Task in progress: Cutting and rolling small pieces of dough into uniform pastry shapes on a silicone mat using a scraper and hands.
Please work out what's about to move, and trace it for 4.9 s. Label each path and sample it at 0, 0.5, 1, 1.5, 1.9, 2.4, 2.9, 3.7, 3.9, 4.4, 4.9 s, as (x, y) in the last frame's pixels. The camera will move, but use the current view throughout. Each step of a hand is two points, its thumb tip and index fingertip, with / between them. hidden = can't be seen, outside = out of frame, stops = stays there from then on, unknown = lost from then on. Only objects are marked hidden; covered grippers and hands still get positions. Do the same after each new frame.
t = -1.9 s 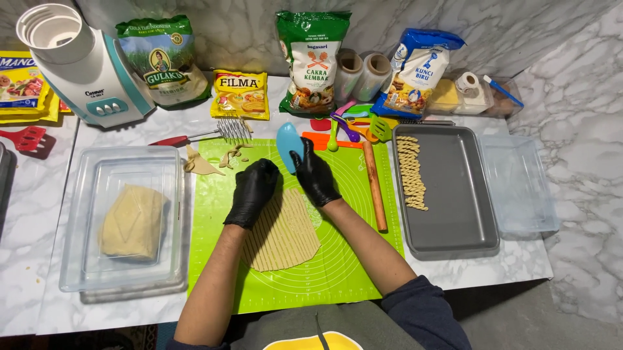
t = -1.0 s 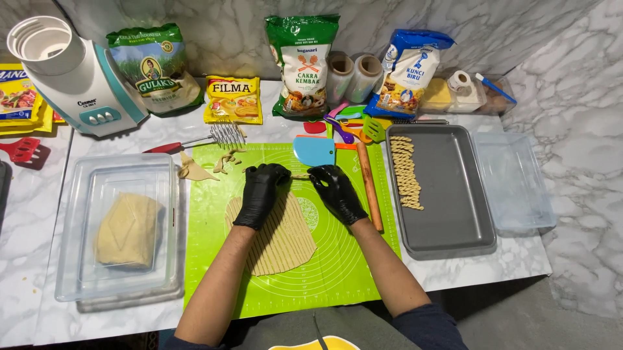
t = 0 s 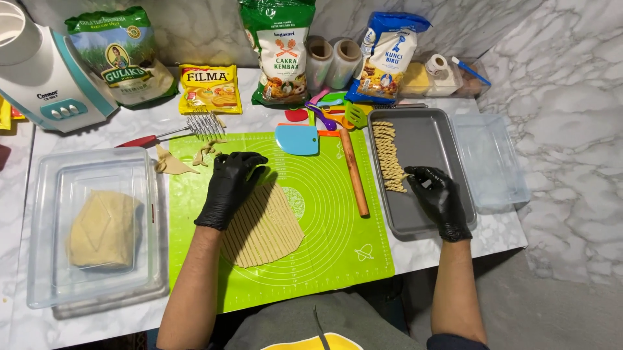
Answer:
twisted dough piece: (403, 176) (395, 194) stops
thin dough strip: hidden hidden hidden (292, 196) (285, 168) (283, 167) (286, 179) (281, 180) (279, 165) (282, 162) (285, 166)
left hand: (263, 169)/(265, 163) (256, 167)/(256, 161) (275, 184)/(272, 183) (293, 183)/(290, 177) (269, 160)/(271, 149) (270, 182)/(261, 158) (285, 197)/(277, 172) (281, 196)/(279, 170) (276, 179)/(273, 153) (265, 174)/(263, 150) (261, 158)/(260, 157)
right hand: (405, 176)/(404, 169) (398, 198)/(403, 190) (330, 202)/(328, 196) (282, 211)/(284, 194) (302, 176)/(298, 169) (303, 173)/(296, 158) (293, 197)/(290, 170) (288, 198)/(281, 172) (287, 185)/(284, 159) (294, 188)/(301, 158) (311, 178)/(313, 174)

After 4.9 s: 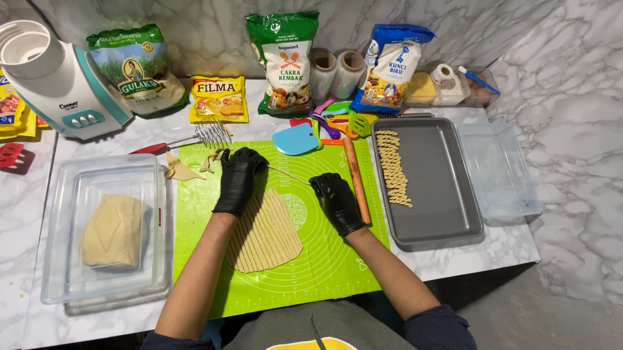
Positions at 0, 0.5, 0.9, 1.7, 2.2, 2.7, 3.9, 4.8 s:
thin dough strip: (288, 175) (288, 176) (289, 180) (290, 174) (293, 174) (298, 166) (291, 172) (291, 172)
left hand: (265, 167)/(265, 165) (273, 196)/(268, 178) (273, 175)/(275, 155) (273, 195)/(270, 177) (267, 174)/(269, 159) (275, 166)/(272, 164) (281, 167)/(284, 165) (281, 172)/(287, 164)
right hand: (313, 187)/(315, 183) (300, 182)/(303, 158) (303, 214)/(303, 191) (307, 180)/(307, 158) (317, 190)/(315, 179) (326, 163)/(326, 156) (299, 171)/(298, 162) (303, 174)/(302, 166)

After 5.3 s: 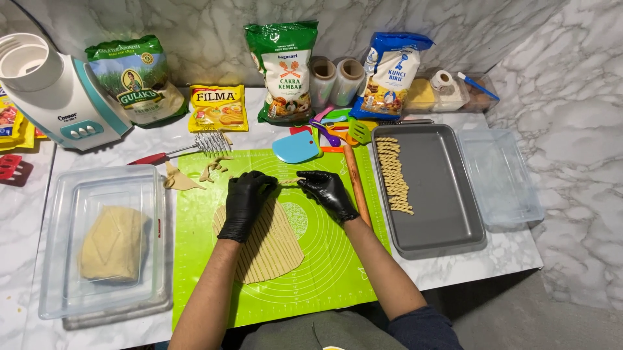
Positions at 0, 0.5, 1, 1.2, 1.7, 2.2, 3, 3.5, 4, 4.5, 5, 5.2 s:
blue dough scraper: (296, 148) (289, 149) (289, 163) (281, 175) (268, 160) (292, 145) stops
thin dough strip: (288, 182) (288, 184) (281, 185) (282, 184) (285, 184) (287, 183) (354, 183) (399, 214) (399, 211) (403, 213) stops
thin dough strip: hidden hidden hidden hidden hidden hidden hidden hidden hidden (293, 233) (291, 228) (298, 219)
left hand: (276, 187)/(276, 184) (274, 187)/(273, 184) (273, 188)/(271, 186) (274, 188)/(271, 186) (268, 188)/(265, 185) (273, 183)/(274, 175) (287, 194)/(289, 185) (272, 190)/(272, 184) (270, 197)/(270, 195) (293, 201)/(289, 197) (281, 186)/(284, 181) (292, 192)/(299, 188)
right hand: (299, 181)/(298, 174) (300, 163)/(303, 151) (282, 159)/(295, 145) (277, 173)/(290, 155) (269, 154)/(277, 139) (297, 187)/(296, 172) (348, 189)/(350, 179) (405, 212)/(404, 206) (395, 215)/(401, 205) (304, 224)/(303, 207) (289, 207)/(289, 202) (292, 198)/(291, 190)

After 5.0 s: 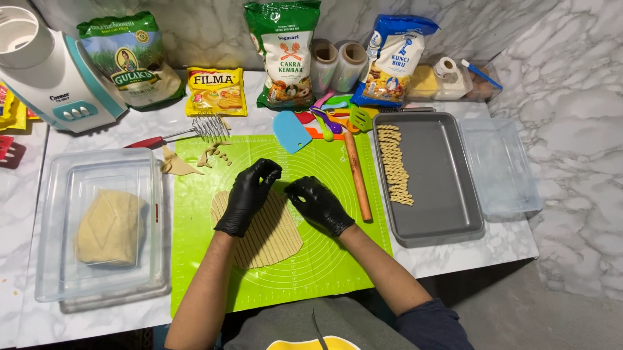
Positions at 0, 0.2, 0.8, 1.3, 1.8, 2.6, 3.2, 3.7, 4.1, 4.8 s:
thin dough strip: (290, 216) (297, 207) (296, 169) (298, 169) (294, 168) (290, 177) stops
left hand: (281, 173)/(283, 168) (291, 180)/(298, 175) (273, 175)/(276, 173) (297, 188)/(288, 163) (287, 183)/(278, 158) (270, 168)/(275, 149) (266, 182)/(268, 176) (279, 181)/(273, 160) (269, 168)/(268, 162) (270, 182)/(268, 167)
right hand: (288, 195)/(288, 190) (292, 185)/(291, 177) (319, 167)/(315, 161) (300, 183)/(302, 158) (302, 179)/(305, 153) (306, 209)/(303, 188) (319, 169)/(317, 165) (303, 200)/(306, 173) (311, 191)/(314, 189) (314, 193)/(311, 175)

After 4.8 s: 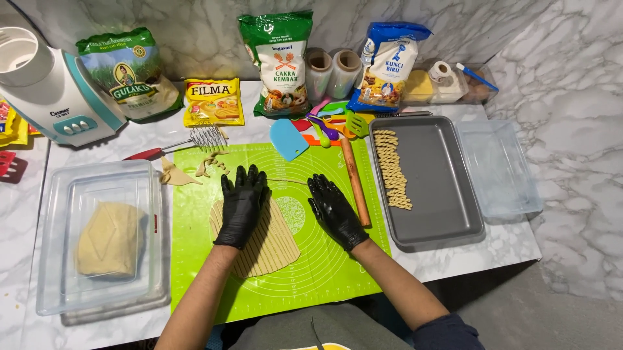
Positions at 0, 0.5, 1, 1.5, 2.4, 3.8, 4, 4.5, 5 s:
blue dough scraper: (288, 139) (288, 139) (288, 139) (288, 139) (288, 139) (288, 139) (288, 139) (279, 142) (281, 169)
left hand: (267, 189)/(265, 174) (259, 178)/(258, 177) (281, 166)/(283, 159) (292, 167)/(297, 160) (278, 179)/(281, 171) (272, 183)/(274, 181) (273, 185)/(273, 185) (269, 181)/(267, 180) (275, 181)/(272, 180)
right hand: (311, 199)/(307, 181) (316, 187)/(320, 186) (312, 170)/(308, 162) (294, 167)/(298, 159) (302, 170)/(301, 163) (296, 166)/(298, 165) (291, 157)/(297, 151) (277, 147)/(294, 136) (277, 181)/(291, 162)

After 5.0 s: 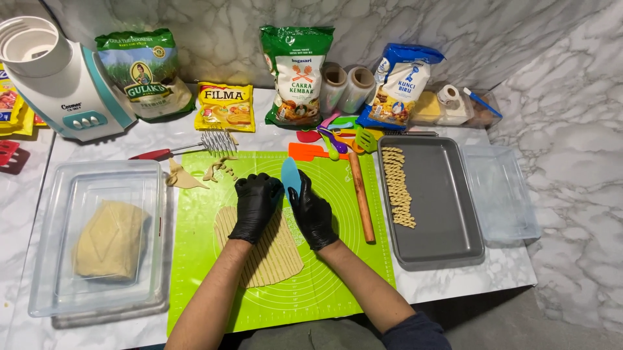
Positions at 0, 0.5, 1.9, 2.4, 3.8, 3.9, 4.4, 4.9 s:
blue dough scraper: (290, 178) (287, 143) (292, 148) stops
thin dough strip: (294, 185) (296, 185) (404, 229) stops
thin dough strip: hidden (291, 237) (291, 237) (291, 237) (290, 235) (290, 237) (301, 218) (302, 190)
left hand: (282, 189)/(279, 188) (247, 175)/(243, 168) (279, 204)/(277, 202) (276, 203)/(273, 200) (270, 204)/(263, 202) (270, 202)/(262, 202) (297, 191)/(314, 204) (276, 189)/(275, 187)
right hand: (286, 189)/(301, 172) (290, 144)/(304, 127) (412, 229)/(412, 222) (401, 228)/(411, 215) (274, 207)/(274, 204) (273, 208)/(276, 205) (309, 187)/(308, 175) (324, 183)/(326, 174)

